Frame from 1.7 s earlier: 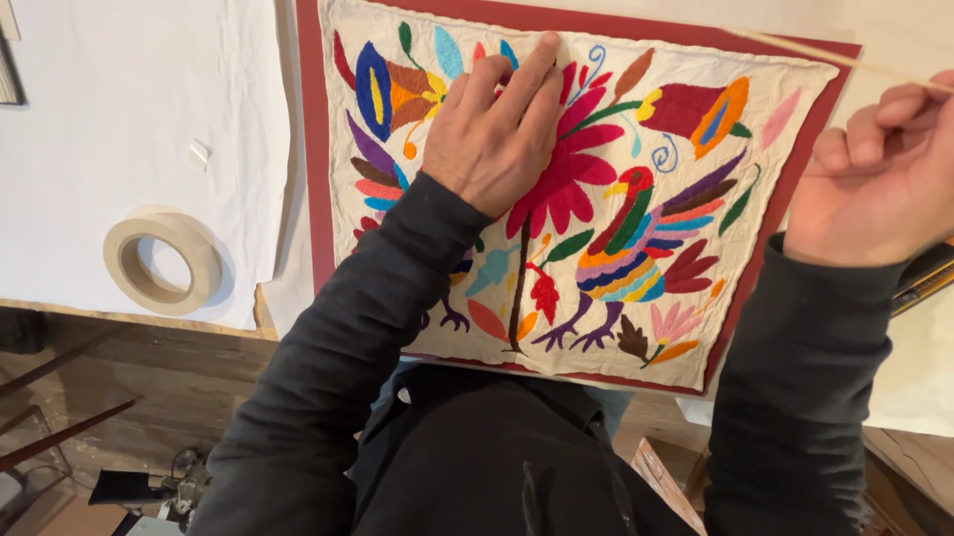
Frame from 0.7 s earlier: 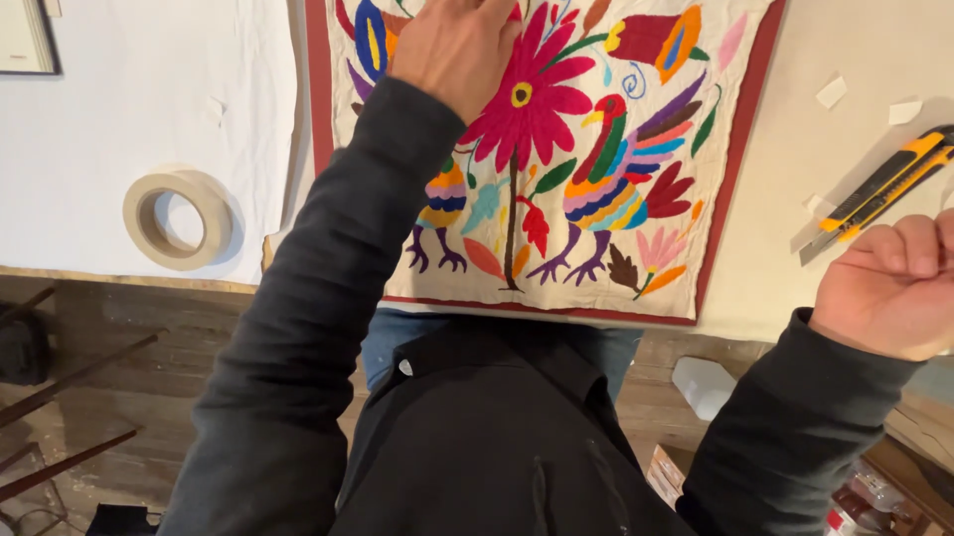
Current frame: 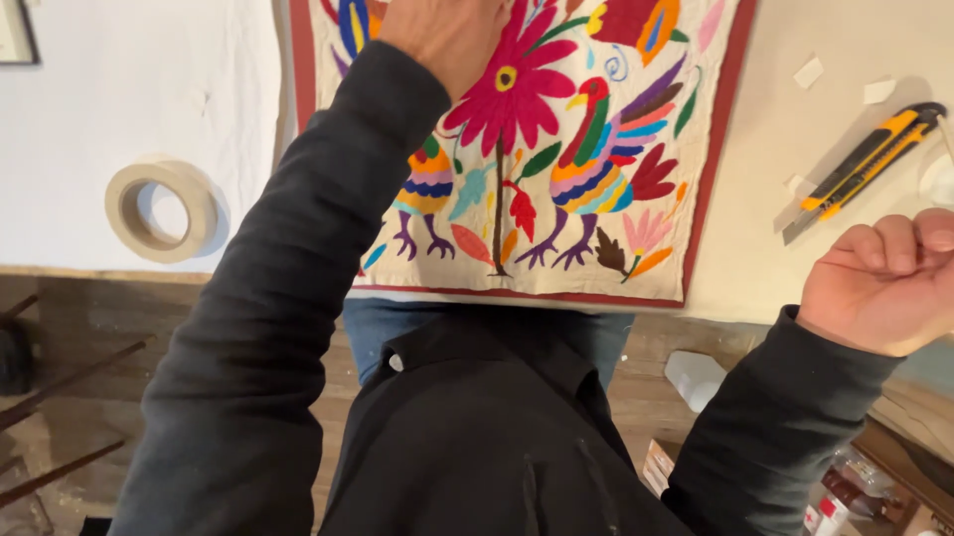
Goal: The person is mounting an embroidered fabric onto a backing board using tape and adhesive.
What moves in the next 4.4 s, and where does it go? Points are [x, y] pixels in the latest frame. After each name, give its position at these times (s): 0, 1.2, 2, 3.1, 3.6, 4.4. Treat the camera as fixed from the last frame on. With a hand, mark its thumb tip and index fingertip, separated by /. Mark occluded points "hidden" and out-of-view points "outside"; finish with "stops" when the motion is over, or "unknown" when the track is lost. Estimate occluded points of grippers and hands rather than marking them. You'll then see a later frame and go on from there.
left hand: [505, 4]/[491, 6] [356, 101]/[346, 58] [465, 338]/[471, 296] [485, 335]/[488, 295] [480, 330]/[483, 299] [474, 332]/[486, 304]
right hand: outside/[935, 263] outside [539, 321]/[530, 292] [531, 326]/[525, 301] [529, 327]/[523, 303] [519, 332]/[510, 308]

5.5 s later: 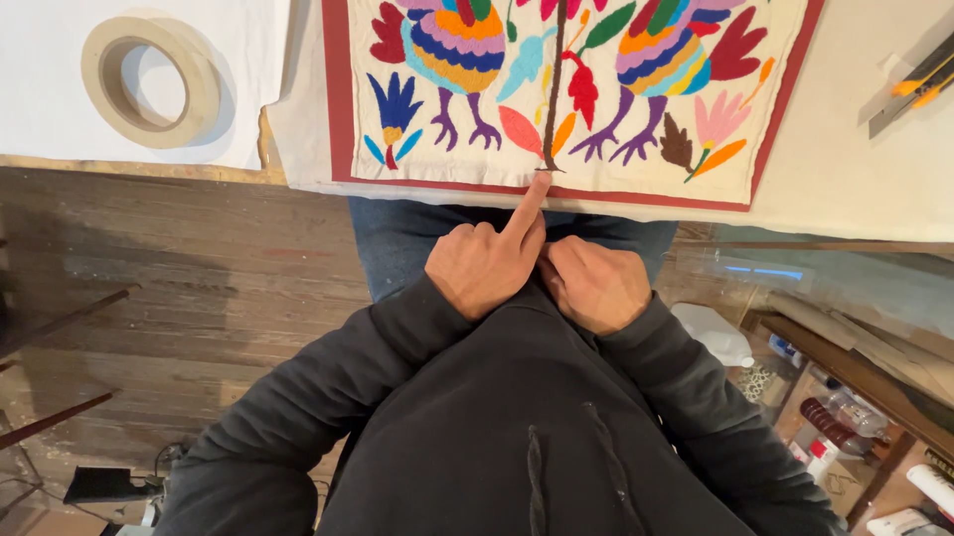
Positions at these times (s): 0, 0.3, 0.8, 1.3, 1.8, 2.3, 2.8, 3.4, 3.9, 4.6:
left hand: [519, 233]/[525, 214] [507, 230]/[518, 206] [495, 226]/[494, 196] [457, 192]/[456, 169] [457, 189]/[472, 167] [445, 188]/[461, 159] [369, 170]/[367, 155] [365, 178]/[367, 162] [390, 174]/[377, 133] [362, 163]/[377, 132]
right hand: [548, 263]/[558, 261] [564, 238]/[575, 198] [575, 233]/[579, 193] [601, 204]/[609, 187] [591, 200]/[572, 172] [602, 193]/[604, 171] [620, 194]/[609, 180] [629, 200]/[618, 185] [647, 162]/[650, 160] [698, 195]/[688, 185]

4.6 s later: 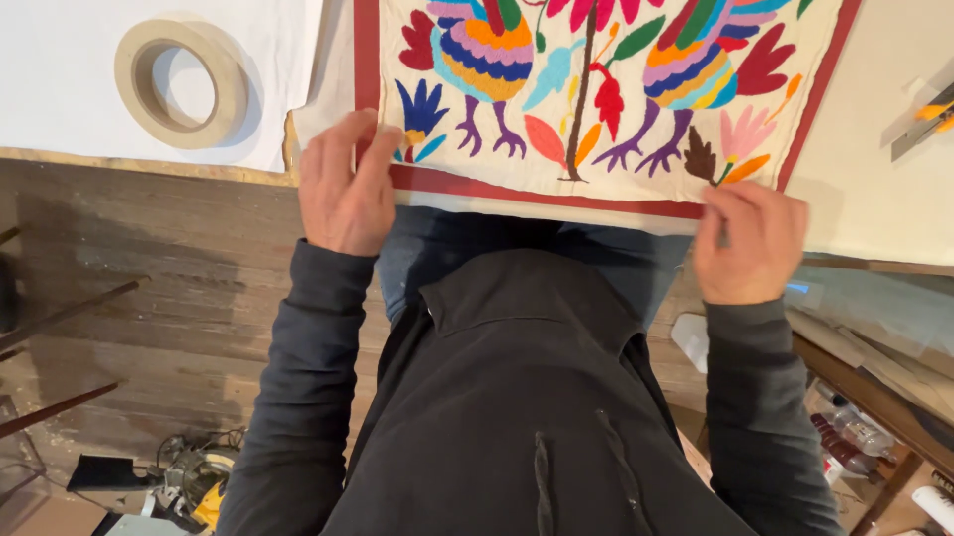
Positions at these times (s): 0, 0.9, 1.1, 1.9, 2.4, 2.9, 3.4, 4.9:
colorful embroidered fabric: [587, 65] [592, 66] [592, 60] [599, 26] stops
yellow and black utility knife: [927, 119] [927, 119] [927, 119] [927, 119] [927, 119] [927, 119] outside hidden
left hand: [381, 166]/[398, 135] [371, 167]/[385, 144] [383, 168]/[386, 143] [441, 144]/[399, 72] [448, 74]/outside [331, 72]/[266, 11] [335, 74]/[273, 23] [355, 73]/[285, 18]
right hand: [716, 210]/[707, 200] [788, 221]/[785, 198] [776, 220]/[780, 201] [707, 205]/[734, 164] [719, 136]/[799, 49] [856, 141]/outside outside outside

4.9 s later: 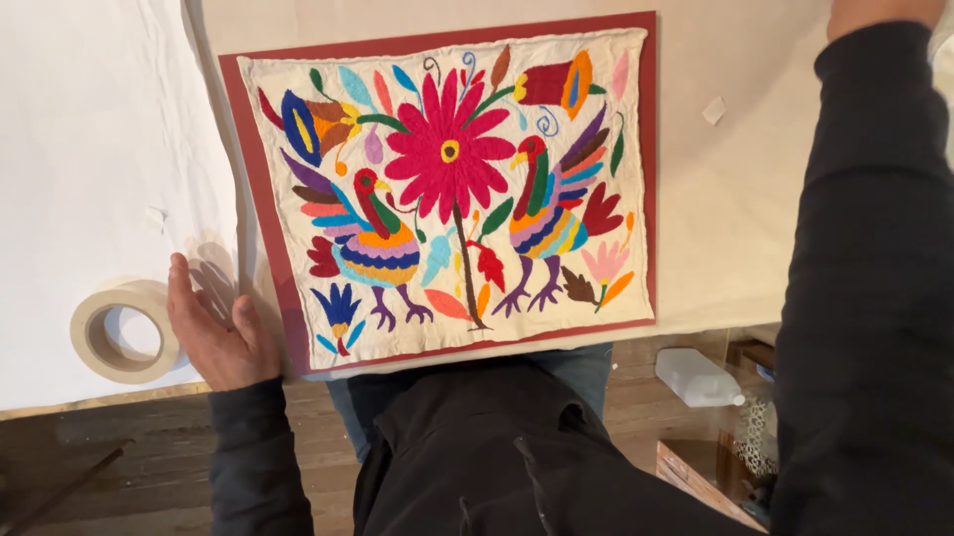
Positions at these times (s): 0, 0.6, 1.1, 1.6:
right hand: [786, 18]/[801, 10] [709, 122]/[726, 114] unknown

